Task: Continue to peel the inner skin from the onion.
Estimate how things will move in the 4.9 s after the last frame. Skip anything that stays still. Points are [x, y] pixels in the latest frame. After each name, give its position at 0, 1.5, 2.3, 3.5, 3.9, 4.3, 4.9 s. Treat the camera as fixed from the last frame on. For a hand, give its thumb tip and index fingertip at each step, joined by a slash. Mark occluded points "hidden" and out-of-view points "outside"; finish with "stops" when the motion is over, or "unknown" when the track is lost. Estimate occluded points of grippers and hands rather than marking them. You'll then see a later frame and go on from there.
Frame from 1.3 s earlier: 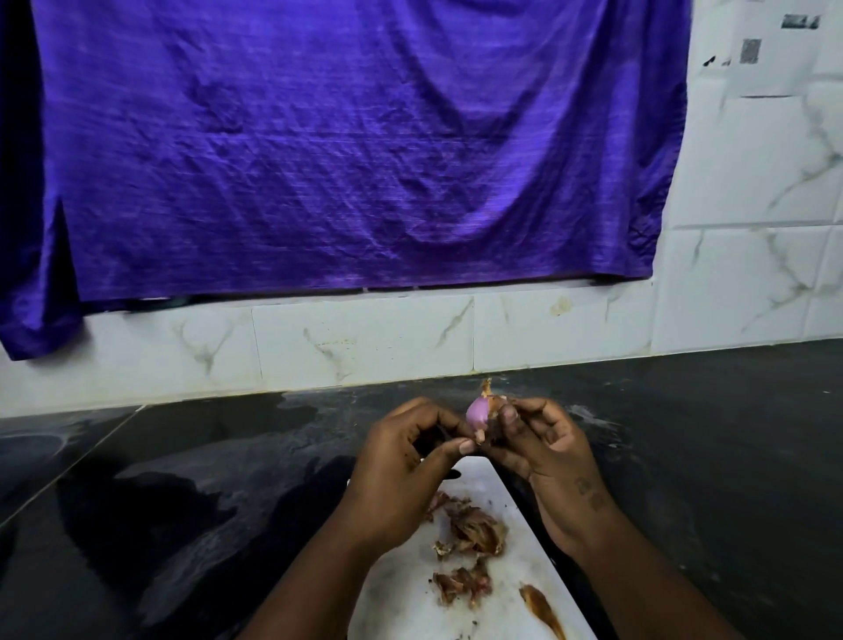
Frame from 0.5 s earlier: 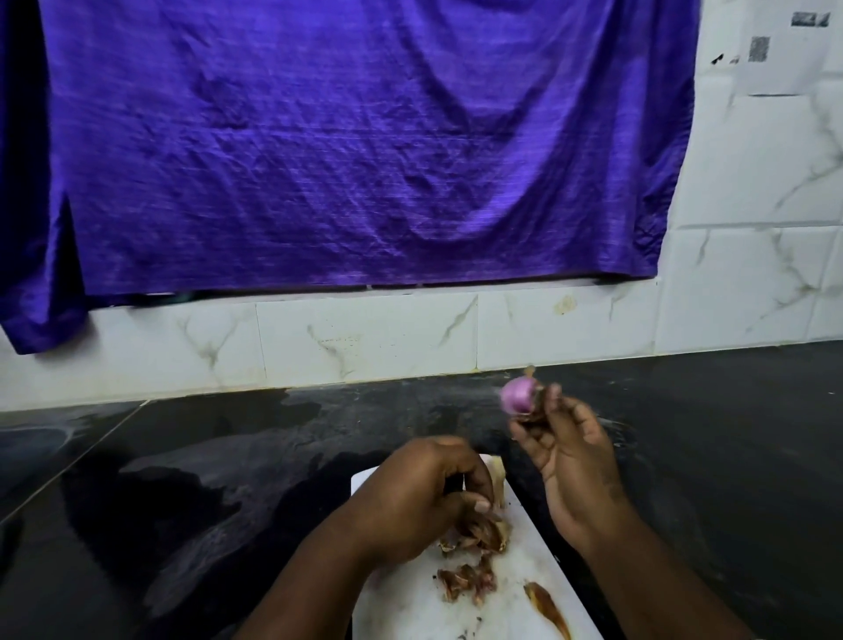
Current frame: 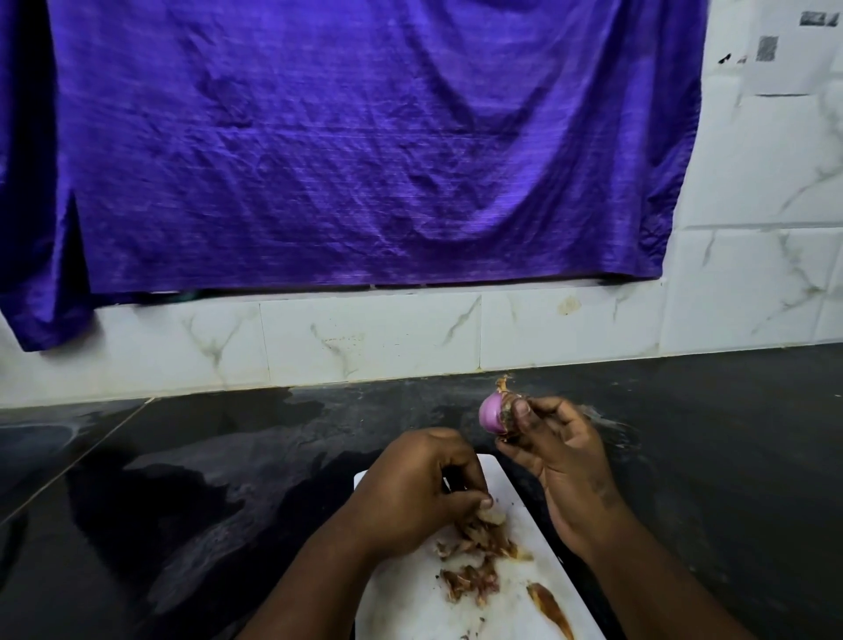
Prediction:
small red onion: [501, 413] [485, 423] [486, 426] [496, 413] [492, 416] [509, 405] [497, 415]
small pale onion peel: [491, 513] [508, 510] stops
left hand: [485, 498]/[480, 494] [467, 431]/[467, 418] [471, 430]/[467, 419] [459, 421]/[462, 409] [459, 428]/[469, 420] [494, 481]/[498, 479] [488, 454]/[471, 421]
right hand: [522, 411]/[518, 406] [483, 453]/[493, 410] [483, 453]/[493, 411] [502, 430]/[511, 399] [498, 435]/[504, 403] [527, 409]/[522, 399] [508, 426]/[506, 408]

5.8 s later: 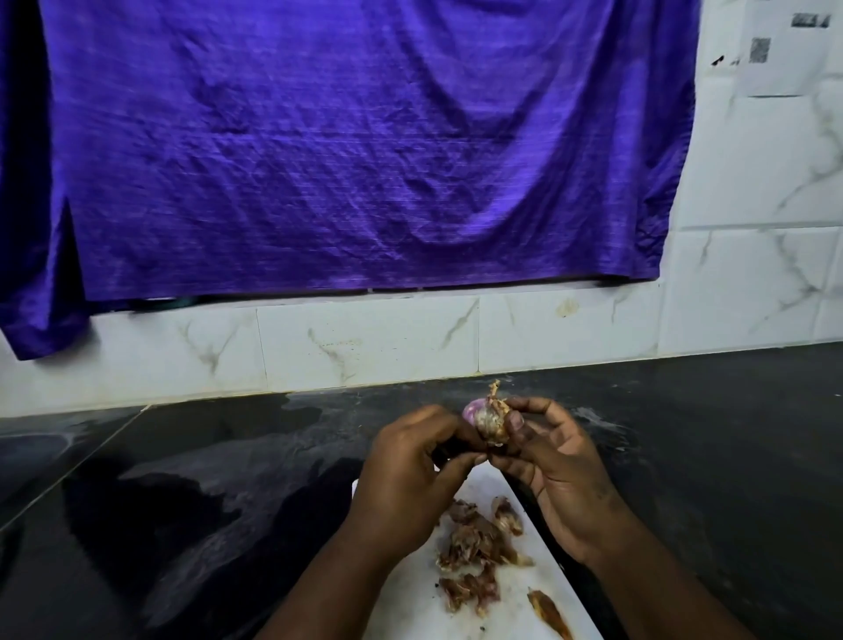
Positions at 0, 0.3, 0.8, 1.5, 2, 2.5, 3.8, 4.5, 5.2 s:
small red onion: [489, 418] [499, 411] [493, 423] [484, 432] [485, 430] [487, 433] [484, 445] stops
left hand: [480, 455]/[479, 450] [492, 487]/[499, 485] [470, 443]/[463, 430] [467, 434]/[462, 430] [468, 431]/[458, 431] [470, 432]/[466, 422] [462, 442]/[459, 433] [455, 441]/[458, 434] [458, 437]/[456, 439]
right hand: [508, 417]/[503, 405] [515, 422]/[515, 394] [490, 455]/[499, 402] [478, 468]/[482, 411] [479, 466]/[485, 409] [479, 472]/[486, 412] [466, 484]/[477, 423] stops

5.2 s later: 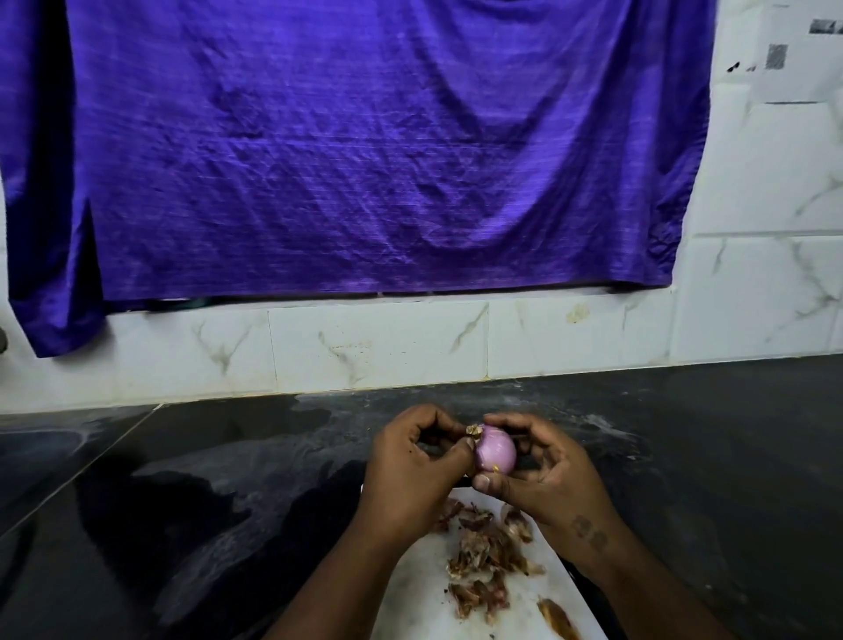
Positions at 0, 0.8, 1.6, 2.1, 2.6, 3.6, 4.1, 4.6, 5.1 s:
small red onion: [494, 450] [504, 435] [505, 435] [506, 434] [506, 430] [512, 430] [508, 433] [520, 422] [514, 423]
left hand: [468, 442]/[466, 444] [489, 439]/[482, 414] [489, 441]/[480, 430] [491, 441]/[482, 431] [486, 439]/[477, 438] [486, 440]/[498, 418] [481, 440]/[487, 435] [489, 450]/[506, 449] [509, 472]/[495, 435]
right hand: [480, 489]/[488, 424] [499, 457]/[502, 408] [504, 451]/[496, 405] [506, 453]/[496, 405] [516, 445]/[498, 405] [530, 431]/[496, 406] [527, 430]/[495, 409] [544, 414]/[503, 410] [530, 416]/[505, 412]

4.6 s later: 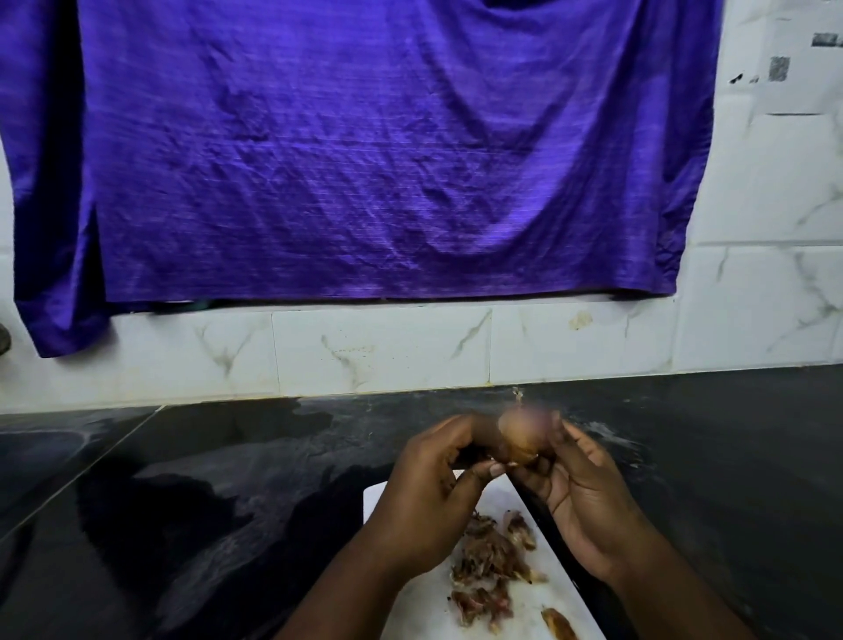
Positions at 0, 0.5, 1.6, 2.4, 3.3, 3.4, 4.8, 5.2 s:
small red onion: [524, 429] [518, 430] [524, 428] [500, 441] [489, 471] [488, 470] [492, 458] [499, 440]
large golden-brown onion peel: [519, 457] [509, 468] [495, 497] [537, 569] stops
left hand: [493, 457]/[511, 456] [514, 480]/[500, 442] [508, 507]/[508, 493] [475, 434]/[480, 427] [468, 443]/[480, 445] [468, 443]/[479, 444] [453, 425]/[455, 450] [464, 424]/[478, 405]
right hand: [549, 422]/[507, 417] [535, 423]/[510, 419] [553, 422]/[523, 417] [502, 461]/[503, 409] [487, 479]/[476, 433] [488, 481]/[476, 434] [479, 492]/[485, 426] [491, 477]/[491, 412]

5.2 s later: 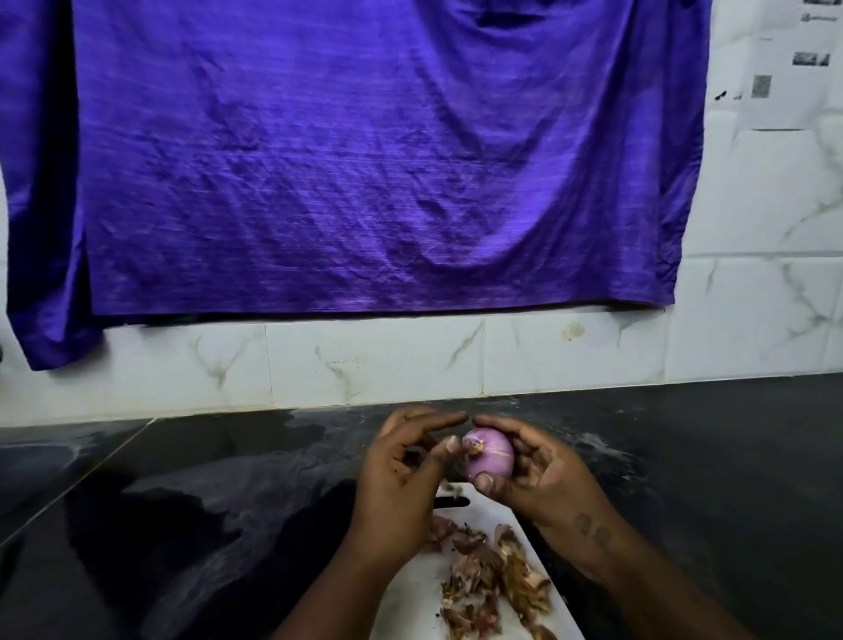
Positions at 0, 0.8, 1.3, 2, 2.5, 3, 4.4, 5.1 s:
small red onion: [487, 454] [493, 461] [506, 470] [497, 473] [505, 469] [498, 488] [468, 456] [471, 466]
left hand: [453, 438]/[466, 419] [456, 444]/[466, 433] [478, 464]/[493, 452] [502, 486]/[482, 467] [508, 482]/[497, 444] [503, 508]/[483, 486] [456, 449]/[468, 420] [464, 463]/[481, 437]
right hand: [480, 491]/[480, 426] [491, 464]/[487, 420] [532, 435]/[484, 444] [513, 412]/[466, 468] [523, 420]/[475, 464] [501, 429]/[479, 479] [482, 458]/[480, 434] [481, 470]/[480, 446]

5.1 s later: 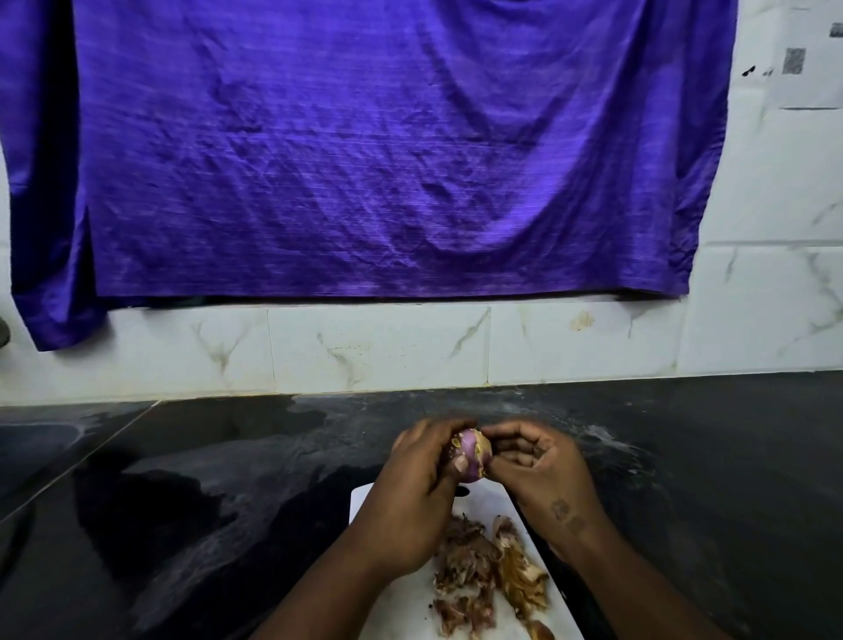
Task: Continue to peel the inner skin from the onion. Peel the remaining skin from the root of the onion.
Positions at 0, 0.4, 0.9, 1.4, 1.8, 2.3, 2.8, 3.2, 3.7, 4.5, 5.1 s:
small red onion: [469, 455] [455, 443] [461, 451] [464, 456] [463, 450] [458, 452] [468, 466] [463, 463] [443, 475] [453, 489] [459, 490]
left hand: [462, 452]/[480, 425] [440, 430]/[458, 408] [447, 434]/[463, 413] [461, 439]/[476, 427] [449, 430]/[469, 415] [442, 430]/[463, 421] [456, 435]/[479, 428] [442, 429]/[469, 431] [412, 438]/[443, 453] [433, 443]/[453, 461] [438, 441]/[459, 454]
right hand: [480, 459]/[480, 435] [488, 438]/[475, 426] [483, 448]/[474, 432] [478, 454]/[465, 429] [489, 447]/[470, 424] [482, 444]/[474, 432] [483, 463]/[476, 436] [486, 458]/[477, 445] [477, 488]/[470, 480] [477, 472]/[466, 456] [487, 468]/[477, 451]

